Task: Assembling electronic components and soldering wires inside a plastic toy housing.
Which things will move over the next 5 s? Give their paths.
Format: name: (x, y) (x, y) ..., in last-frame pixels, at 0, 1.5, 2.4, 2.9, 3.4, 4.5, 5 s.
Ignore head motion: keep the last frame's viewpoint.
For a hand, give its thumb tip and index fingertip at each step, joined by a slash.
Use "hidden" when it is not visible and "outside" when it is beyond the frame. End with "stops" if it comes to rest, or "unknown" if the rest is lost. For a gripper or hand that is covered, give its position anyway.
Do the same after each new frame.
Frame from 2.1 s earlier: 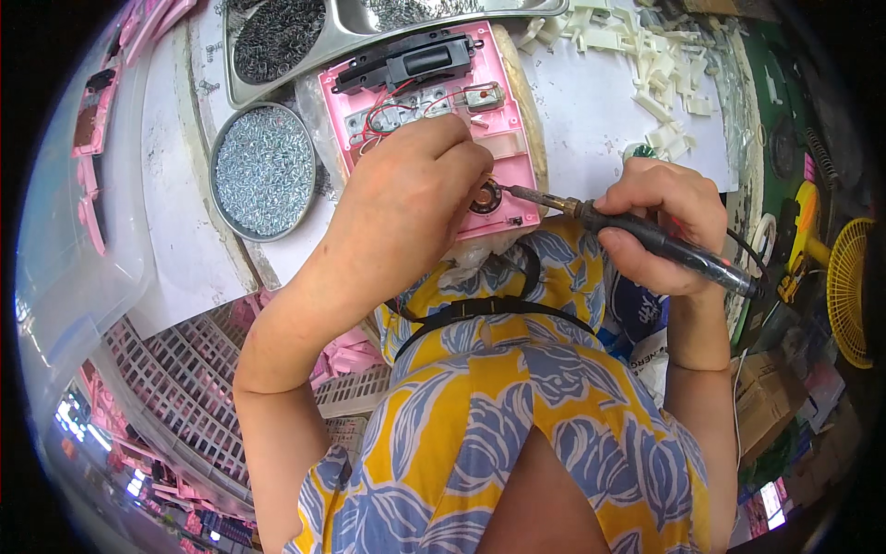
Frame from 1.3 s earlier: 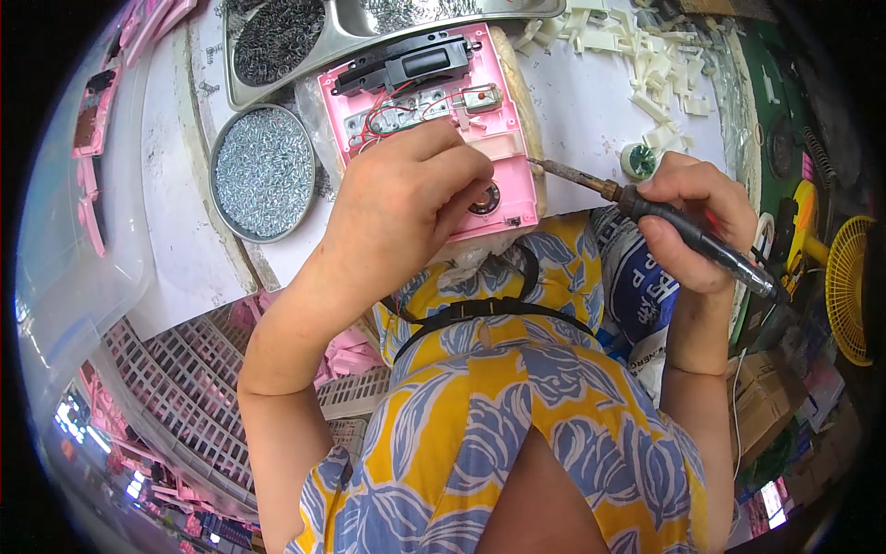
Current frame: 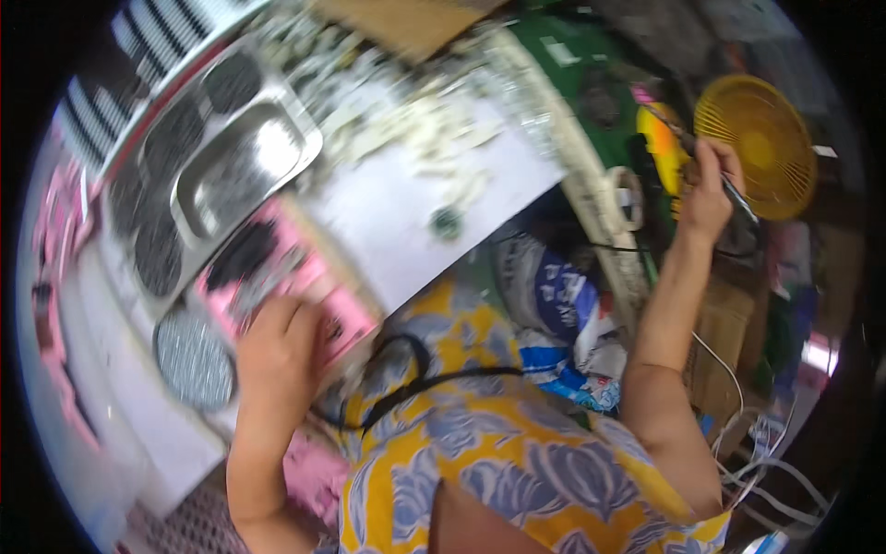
pink toy housing with electronics: (288, 288) (288, 288) (288, 288) (288, 288) (288, 288) (286, 310) (276, 309)
left hand: (320, 325)/(320, 314) (281, 285)/(276, 263) (324, 356)/(307, 288) (321, 375)/(326, 298) (321, 346)/(263, 245) (270, 340)/(221, 301) (243, 354)/(225, 330)
right hand: (707, 146)/(706, 143) (311, 247)/(333, 226) outside unknown

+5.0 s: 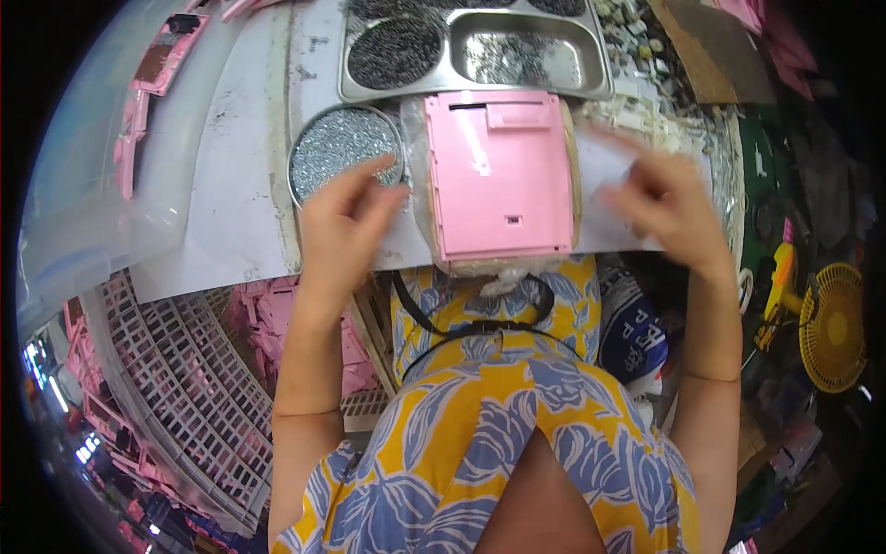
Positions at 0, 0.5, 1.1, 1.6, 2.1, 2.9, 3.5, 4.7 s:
gray electric screwdriver: hidden hidden (726, 173) (762, 201) (724, 297) (761, 296) (781, 242) (772, 251)
left hand: (402, 196)/(396, 164) (381, 168)/(367, 168) (484, 205)/(485, 189) (367, 145)/(359, 152) (385, 144)/(360, 156) (544, 255)/(541, 246) (368, 162)/(358, 161) (550, 212)/(548, 202)

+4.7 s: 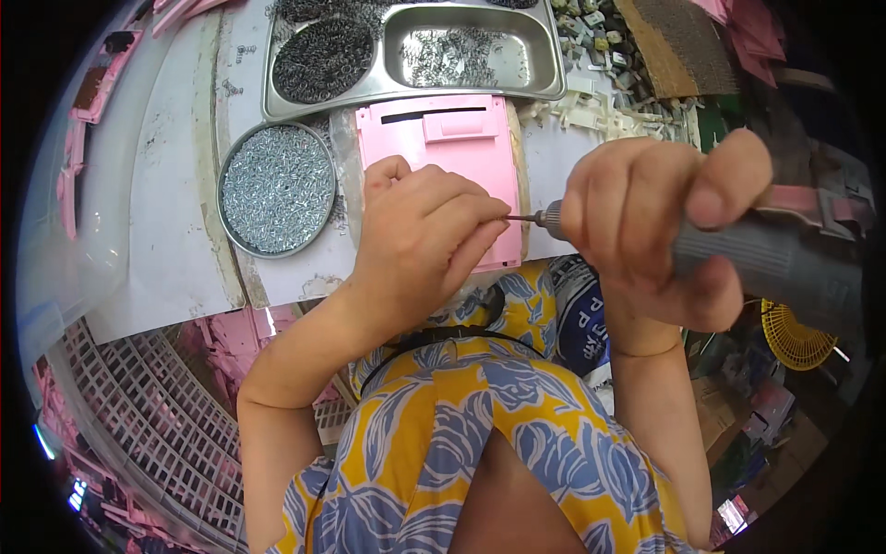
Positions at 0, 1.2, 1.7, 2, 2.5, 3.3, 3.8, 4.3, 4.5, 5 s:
gray electric screwdriver: (734, 249) (625, 24) (357, 109) (333, 122) (352, 147) outside outside (293, 144) (356, 82) (333, 73)
left hand: (494, 228)/(492, 218) (343, 202)/(335, 194) (387, 218)/(374, 206) (378, 218)/(364, 209) (381, 225)/(367, 216) (379, 236)/(359, 239) (374, 216)/(362, 213) (375, 208)/(363, 201) (317, 189)/(305, 182) (325, 187)/(306, 188)
right hand: (734, 293)/(716, 189) (666, 60)/outside (339, 239)/(369, 67) (314, 205)/(344, 75) (361, 263)/(351, 92) (333, 34)/(342, 16) (293, 57)/(272, 13) (255, 211)/(299, 122) (279, 171)/(323, 111) (281, 185)/(303, 128)

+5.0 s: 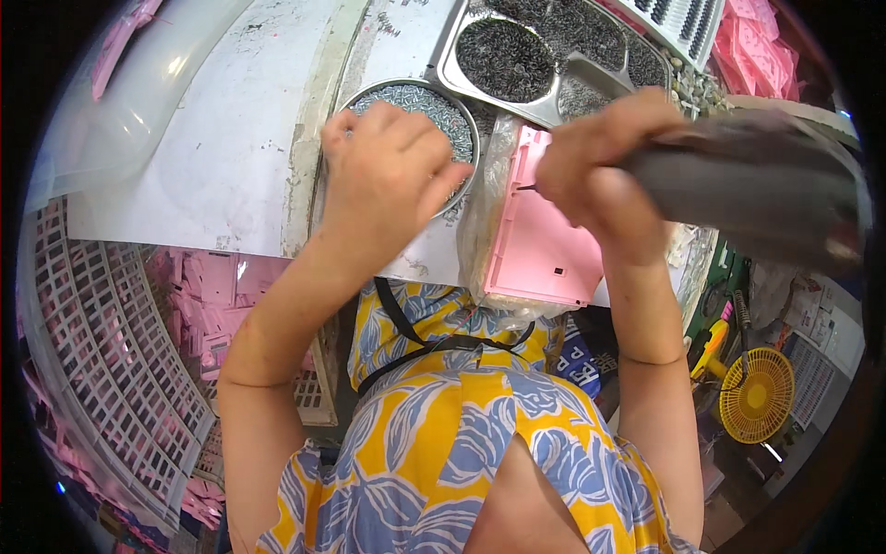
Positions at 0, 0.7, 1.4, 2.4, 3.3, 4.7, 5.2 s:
pink toy housing with electronics: (548, 223) (548, 223) (573, 229) hidden hidden hidden hidden
pink plastic back cover: (551, 217) (551, 217) (573, 226) hidden hidden hidden hidden
gray electric screwdriver: (713, 180) (693, 303) (794, 374) (771, 267) hidden hidden hidden
pink toy housing with electronics: hidden hidden hidden hidden (353, 38) (547, 221) (548, 223)
left hand: (455, 172)/(440, 164) (451, 226)/(485, 168) (624, 218)/(625, 199) (138, 55)/(122, 51) (317, 57)/(251, 36) (545, 289)/(553, 272) (549, 303)/(563, 295)
right hand: (601, 188)/(613, 153) (599, 347)/(618, 297) (758, 468)/(768, 419) (783, 320)/(776, 241) (550, 192)/(537, 154) (607, 294)/(599, 253) (596, 387)/(590, 372)

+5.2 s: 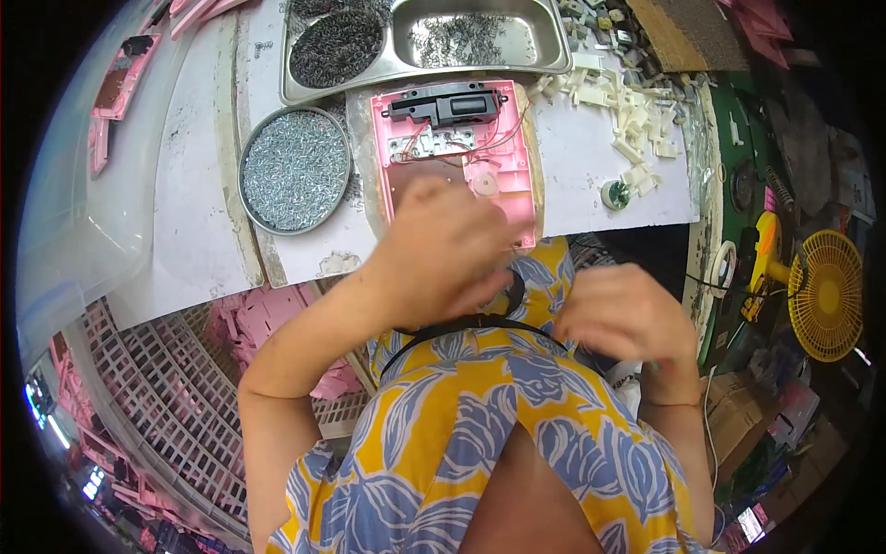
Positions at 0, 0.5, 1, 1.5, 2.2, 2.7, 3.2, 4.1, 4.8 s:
left hand: (488, 253)/(499, 239) (415, 262)/(406, 254) (411, 315)/(413, 306) (407, 292)/(405, 310) (417, 320)/(412, 339) (413, 272)/(410, 257) (411, 286)/(413, 267) (408, 278)/(408, 256) (406, 276)/(407, 258)
right hand: (575, 339)/(569, 320) (483, 287)/(479, 245) (425, 268)/(433, 257) (412, 267)/(419, 255) (414, 271)/(417, 258) (520, 220)/(518, 201) outside (500, 232)/(502, 216) (497, 234)/(511, 225)

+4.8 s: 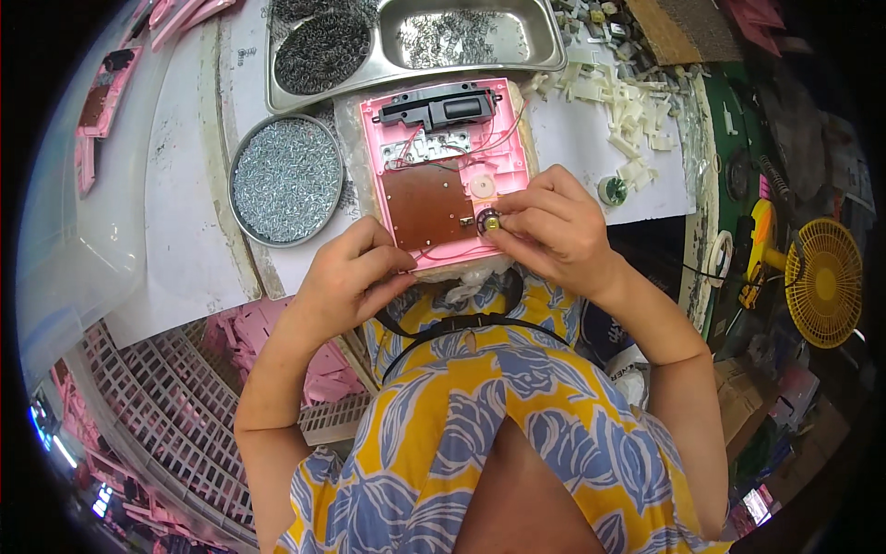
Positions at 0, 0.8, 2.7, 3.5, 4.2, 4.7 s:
white plastic latch: hidden (663, 120) (529, 21) (586, 140) (551, 201) (533, 237)
left hand: (406, 281)/(406, 263) (480, 10)/(470, 6) (517, 12)/(501, 24) (470, 140)/(452, 135) (461, 233)/(449, 222) (491, 237)/(485, 234)
right hand: (497, 235)/(511, 226) (653, 128)/(659, 111) (524, 33)/(527, 25) (573, 161)/(572, 118) (558, 223)/(531, 188) (536, 256)/(527, 229)

